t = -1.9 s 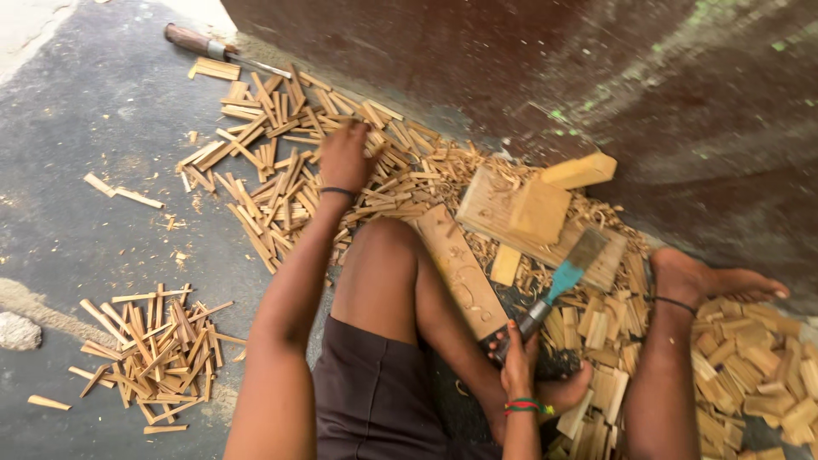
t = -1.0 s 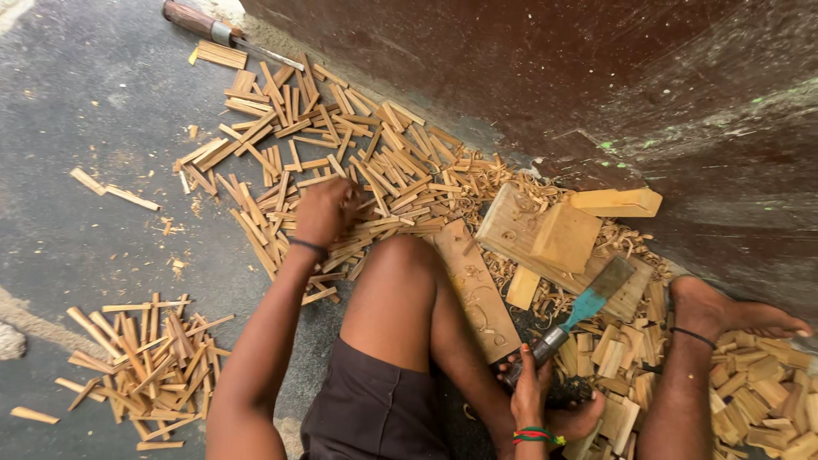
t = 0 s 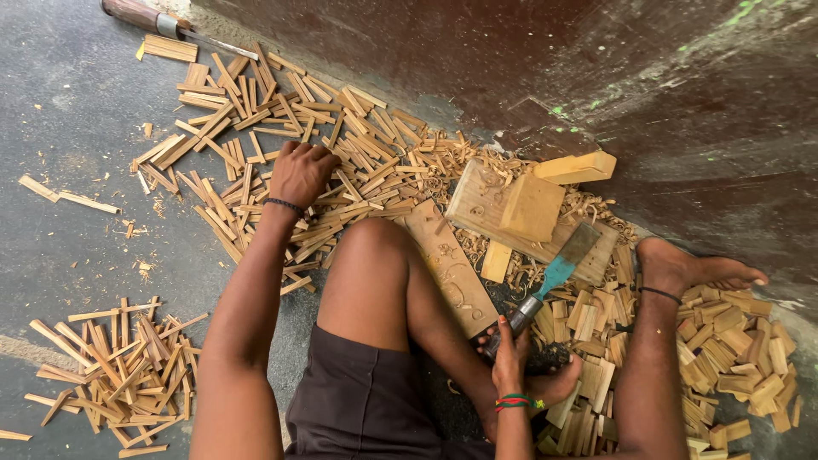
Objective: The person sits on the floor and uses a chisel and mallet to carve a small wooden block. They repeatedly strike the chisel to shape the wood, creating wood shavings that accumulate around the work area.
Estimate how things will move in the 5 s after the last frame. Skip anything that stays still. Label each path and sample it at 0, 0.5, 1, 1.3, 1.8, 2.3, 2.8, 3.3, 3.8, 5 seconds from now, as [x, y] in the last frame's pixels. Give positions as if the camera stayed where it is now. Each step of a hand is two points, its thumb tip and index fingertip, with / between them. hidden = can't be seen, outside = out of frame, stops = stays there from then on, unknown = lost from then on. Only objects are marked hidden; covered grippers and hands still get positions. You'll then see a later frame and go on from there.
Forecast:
chisel with teal blade and dark handle: [539, 295] [532, 298] [527, 296] [522, 295] [536, 300] [530, 300] [529, 299] [529, 299] [533, 299] [541, 324]
thin wooden stick: hidden [484, 200] [527, 213] [551, 221] [551, 221] [551, 221] [545, 206] [541, 192] [543, 205] [543, 205]
left hand: [336, 162]/[337, 158] [463, 184]/[471, 183] [527, 219]/[532, 214] [525, 207]/[535, 193] [526, 231]/[528, 211] [519, 204]/[532, 194] [530, 207]/[511, 198] [539, 188]/[507, 199] [527, 234]/[512, 194] [544, 254]/[538, 199]
right hand: [502, 313]/[506, 311] [498, 312]/[501, 312] [492, 313]/[502, 307] [488, 312]/[493, 311] [506, 332]/[506, 332] [500, 331]/[502, 331] [498, 329]/[499, 330] [499, 330]/[500, 329] [504, 334]/[504, 331] [528, 372]/[545, 350]

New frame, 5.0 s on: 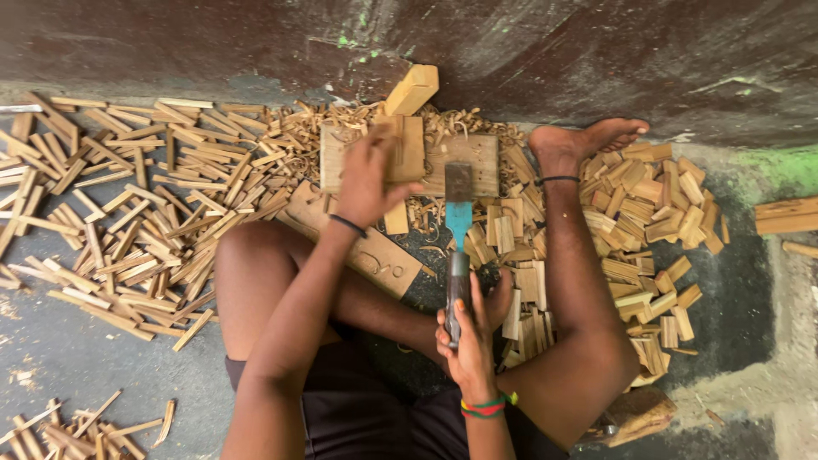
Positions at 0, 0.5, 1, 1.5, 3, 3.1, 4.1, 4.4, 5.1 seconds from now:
chisel with teal blade and dark handle: [459, 252] [423, 263] [427, 260] [426, 262] [418, 254] [418, 254] [412, 249] [421, 230] [480, 236]
left hand: [425, 185]/[396, 135] [466, 256]/[444, 248] [470, 253]/[445, 248] [468, 254]/[444, 249] [462, 243]/[442, 241] [461, 241]/[439, 239] [459, 237]/[432, 235] [469, 211]/[455, 206] [427, 208]/[416, 194]
right hand: [461, 302]/[474, 274] [443, 315]/[444, 286] [444, 313]/[446, 284] [445, 314]/[445, 286] [423, 310]/[433, 282] [422, 309]/[431, 280] [415, 298]/[425, 267] [422, 267]/[433, 245] [476, 282]/[483, 260]

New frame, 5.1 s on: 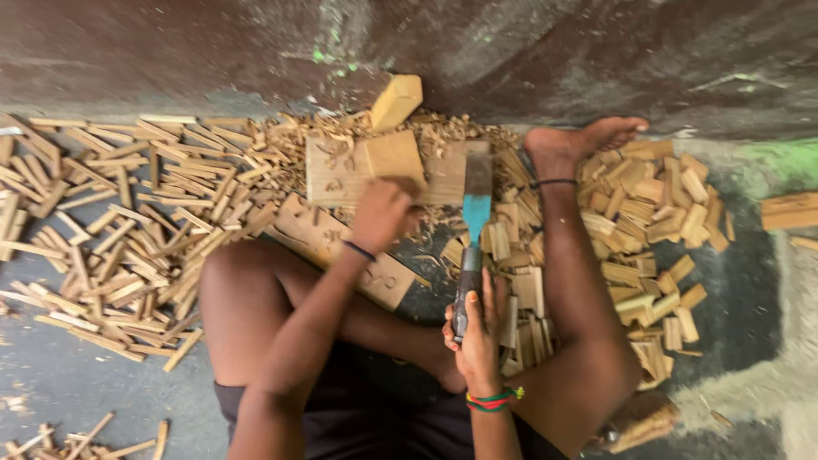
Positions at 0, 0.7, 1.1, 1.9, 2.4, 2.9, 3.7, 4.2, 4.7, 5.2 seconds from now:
chisel with teal blade and dark handle: [474, 244] [460, 246] [455, 245] [463, 244] [465, 246] [465, 247] [464, 248] [467, 248] [471, 251] [461, 254]
flat square wooden block: [395, 161] [391, 141] [386, 145] [386, 163] [385, 164] [385, 155] [386, 155] [388, 158] [390, 156] [383, 158]
thin wooden stick: hidden hidden hidden [408, 170] [404, 160] [404, 160] [404, 160] [395, 156] stops
left hand: [420, 216]/[408, 203] [426, 96]/[411, 119] [413, 108]/[411, 106] [391, 159]/[399, 152] [384, 163]/[387, 124] [383, 188]/[382, 153] [415, 183]/[397, 145] [399, 175]/[393, 134] [407, 193]/[396, 132] [409, 211]/[379, 147]
right hand: [471, 292]/[478, 267] [451, 289]/[462, 266] [446, 289]/[461, 267] [450, 282]/[450, 272] [450, 282]/[449, 279] [445, 282]/[447, 283] [447, 284]/[446, 285] [448, 283]/[449, 285] [454, 291]/[456, 289] [458, 307]/[473, 277]

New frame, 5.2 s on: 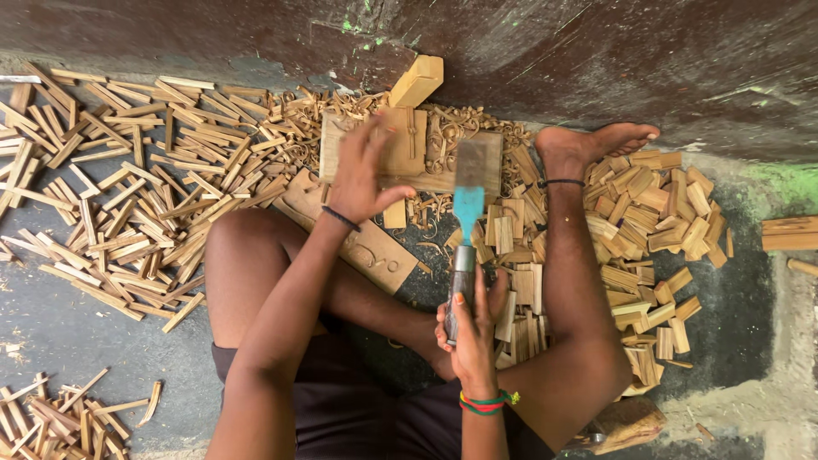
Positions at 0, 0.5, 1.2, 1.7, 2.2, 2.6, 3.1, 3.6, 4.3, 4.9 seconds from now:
chisel with teal blade and dark handle: [465, 244] [426, 232] [415, 219] [419, 234] [421, 202] [509, 209] [457, 245] [455, 245] [463, 251] [425, 252]
left hand: [419, 194]/[395, 129] [464, 227]/[437, 219] [468, 214]/[447, 210] [469, 230]/[436, 220] [473, 186]/[453, 183] [404, 188]/[392, 172] [415, 157]/[411, 130] [412, 156]/[389, 125] [441, 182]/[415, 149] [465, 239]/[448, 233]
right hand: [457, 295]/[475, 268] [437, 280]/[439, 255] [414, 263]/[427, 237] [426, 276]/[435, 250] [431, 241]/[434, 218] [511, 257]/[491, 261] [454, 284]/[464, 262] [451, 285]/[461, 265] [463, 295]/[469, 270] [437, 303]/[440, 274]

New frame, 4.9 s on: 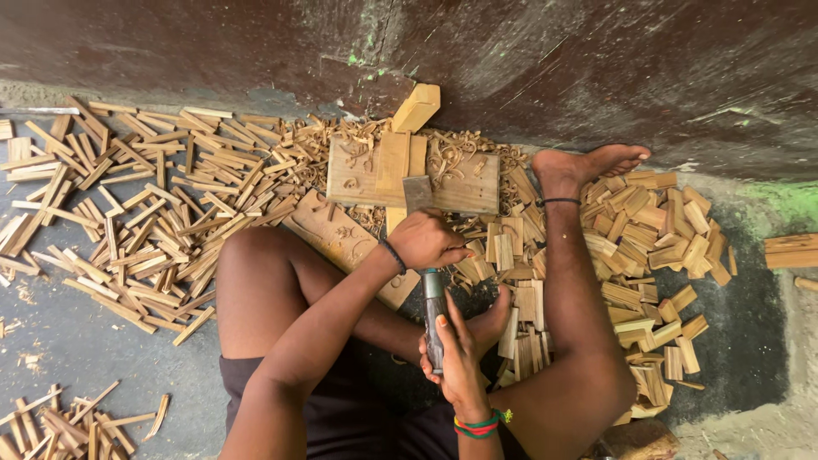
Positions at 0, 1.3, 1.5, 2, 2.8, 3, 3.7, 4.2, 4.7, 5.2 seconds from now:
chisel with teal blade and dark handle: [428, 268] [414, 249] [413, 220] [442, 231] [464, 261] [474, 262] [472, 264] [435, 273] [423, 270] [416, 270]
left hand: [467, 255]/[450, 250] [450, 231]/[440, 235] [448, 201]/[435, 204] [489, 223]/[475, 213] [419, 194]/[408, 174] [414, 187]/[409, 167] [405, 176]/[393, 166] [465, 247]/[453, 222] [467, 250]/[446, 247] [462, 254]/[428, 250]
right hand: [441, 318]/[444, 290] [413, 296]/[424, 273] [411, 258]/[420, 238] [450, 278]/[449, 257] [466, 305]/[471, 282] [475, 305]/[482, 281] [473, 309]/[483, 284] [444, 323]/[450, 295] [434, 319]/[436, 293] [422, 321]/[425, 297]

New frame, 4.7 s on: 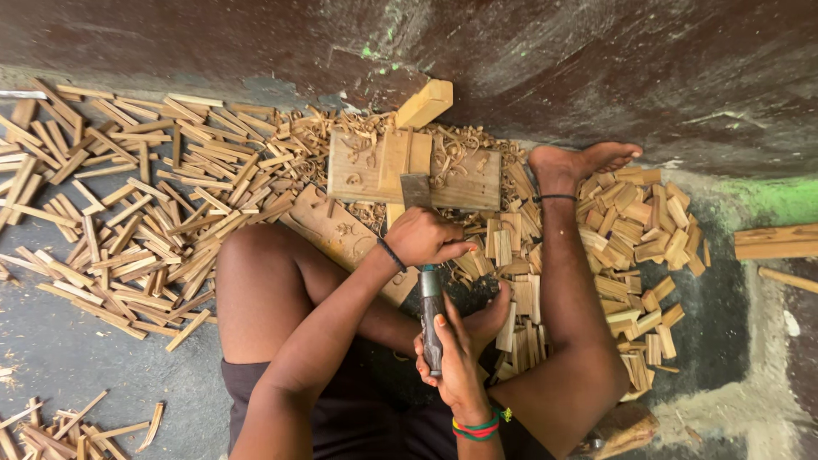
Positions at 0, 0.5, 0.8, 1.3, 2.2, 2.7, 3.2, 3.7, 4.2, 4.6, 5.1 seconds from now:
chisel with teal blade and dark handle: [427, 267] [419, 268] [420, 267] [426, 265] [417, 222] [443, 254] [486, 279] [467, 279] [451, 278] [428, 270] [425, 267]
left hand: [472, 248]/[449, 244] [465, 251]/[430, 247] [465, 244]/[435, 246] [466, 240]/[449, 242] [469, 212]/[445, 205] [491, 245]/[470, 238] [432, 186]/[405, 150] [419, 173]/[400, 139] [435, 199]/[416, 159] [473, 261]/[445, 255] [466, 249]/[439, 248]
right hand: [439, 317]/[438, 289] [427, 319]/[427, 294] [426, 317]/[430, 292] [434, 314]/[435, 289] [424, 265]/[426, 244] [453, 300]/[454, 276] [488, 316]/[487, 295] [470, 323]/[472, 301] [457, 325]/[459, 299] [439, 319]/[439, 292] [436, 318]/[434, 294]

